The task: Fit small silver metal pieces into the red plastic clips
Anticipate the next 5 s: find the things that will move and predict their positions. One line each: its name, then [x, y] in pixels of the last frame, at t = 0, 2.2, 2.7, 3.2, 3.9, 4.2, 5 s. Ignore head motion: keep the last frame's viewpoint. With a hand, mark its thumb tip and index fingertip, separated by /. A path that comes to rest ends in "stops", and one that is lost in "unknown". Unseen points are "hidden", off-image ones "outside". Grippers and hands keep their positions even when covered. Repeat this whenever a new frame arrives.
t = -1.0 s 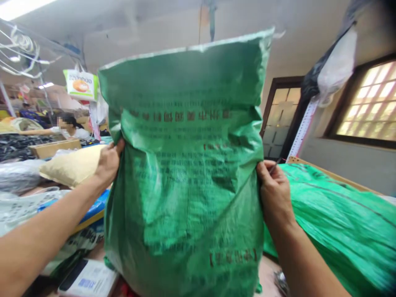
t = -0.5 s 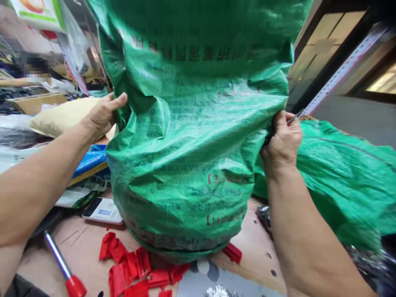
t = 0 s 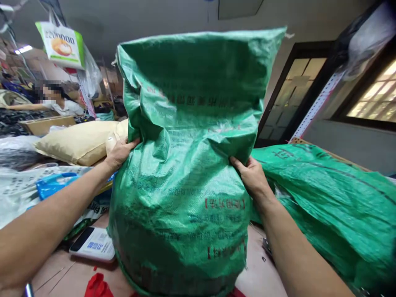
green woven sack: [189, 161] hidden [204, 181] [197, 175] [185, 178] stops

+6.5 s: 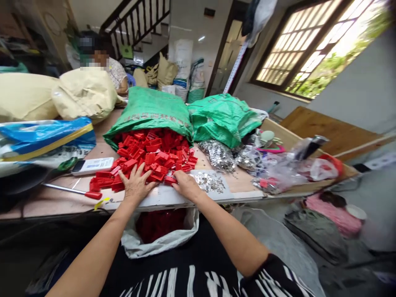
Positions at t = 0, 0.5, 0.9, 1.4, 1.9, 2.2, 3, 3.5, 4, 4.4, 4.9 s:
red plastic clip: [171, 180] [173, 180] [174, 187] [161, 201] [150, 210] [138, 209] [143, 233] [151, 236] [157, 238] [145, 228] [141, 232]
left hand: [156, 181]/[153, 172] [154, 186]/[151, 175] [166, 194]/[159, 180] [165, 200]/[160, 188] [148, 211]/[151, 197] [135, 207]/[140, 195] [150, 230]/[152, 226] [160, 229]/[159, 225] [154, 241]/[160, 238] [147, 229]/[149, 227] [140, 240]/[144, 237]
right hand: [174, 184]/[174, 178] [176, 186]/[177, 180] [176, 193]/[178, 188] [169, 217]/[167, 204] [210, 194]/[209, 196] [188, 215]/[187, 217] [169, 225]/[166, 219] [172, 226]/[167, 219] [175, 221]/[171, 215] [176, 217]/[174, 213] [168, 228]/[164, 222]

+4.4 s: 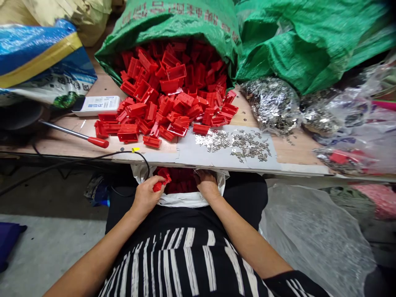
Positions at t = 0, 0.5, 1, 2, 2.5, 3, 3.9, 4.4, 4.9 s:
red plastic clip: [161, 181] [157, 186] [158, 189] [154, 187] stops
left hand: [164, 184]/[166, 182] [157, 193]/[160, 191] [154, 196]/[160, 193] [152, 194]/[156, 191] stops
right hand: [195, 175]/[193, 170] [186, 183]/[182, 177] [176, 185]/[167, 182] [191, 176]/[195, 172] [173, 180]/[170, 180] [171, 182]/[169, 181] [171, 182]/[166, 181] [169, 181]/[169, 182] unknown

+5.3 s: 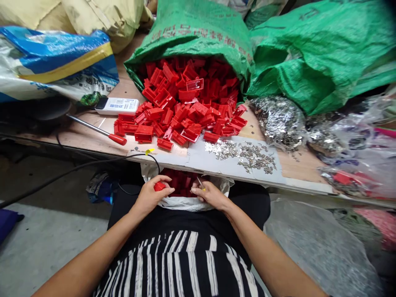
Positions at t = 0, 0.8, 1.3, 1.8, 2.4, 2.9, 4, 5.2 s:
red plastic clip: [160, 187] [183, 185] [185, 180] [191, 186] [192, 184] [190, 183] [205, 183] [204, 190]
thin metal pick tool: [200, 183] [237, 193] [238, 187] [253, 158] [260, 173] hidden hidden [227, 188]
small silver metal piece: hidden hidden hidden hidden hidden [250, 167] [211, 179] hidden
left hand: [173, 188]/[171, 180] [183, 170]/[191, 176] [183, 176]/[188, 166] [193, 185]/[186, 174] [195, 189]/[188, 174] [194, 190]/[188, 174] [204, 186]/[209, 175] [204, 192]/[211, 184]
right hand: [190, 188]/[194, 192] [220, 192]/[218, 191] [221, 184]/[219, 184] [248, 156]/[241, 153] [257, 172]/[252, 171] [251, 171]/[249, 172] [216, 183]/[210, 182] [208, 190]/[216, 186]

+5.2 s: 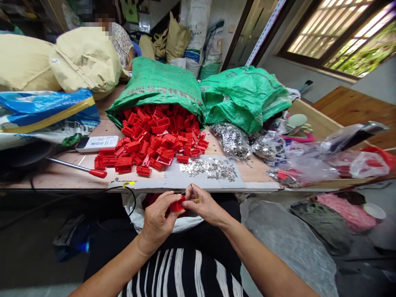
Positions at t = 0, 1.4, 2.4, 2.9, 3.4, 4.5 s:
red plastic clip: [178, 205] [170, 196] [172, 190] [169, 184] [167, 180] [166, 182]
thin metal pick tool: [196, 199] hidden hidden [190, 183] [178, 185] [181, 183]
small silver metal piece: hidden [195, 172] [179, 194] hidden hidden hidden
left hand: [178, 207]/[182, 197] [171, 199]/[169, 187] [172, 189]/[174, 176] [173, 190]/[171, 175] [169, 185]/[174, 175] [173, 188]/[171, 177]
right hand: [180, 203]/[188, 199] [197, 173]/[196, 173] [181, 197]/[178, 198] [186, 187]/[185, 185] [181, 186]/[177, 185] [183, 188]/[179, 184]

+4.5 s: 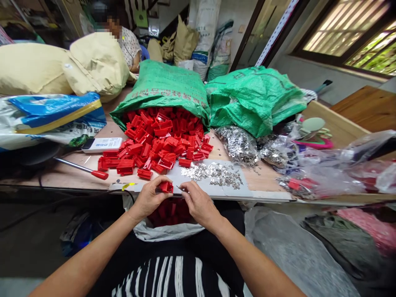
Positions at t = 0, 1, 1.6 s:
red plastic clip: [166, 187] [169, 203] hidden
left hand: [172, 193]/[172, 182] [165, 196]/[168, 196] [159, 208]/[160, 205]
right hand: [184, 194]/[179, 189] [175, 202]/[168, 200] [189, 168]/[190, 158]

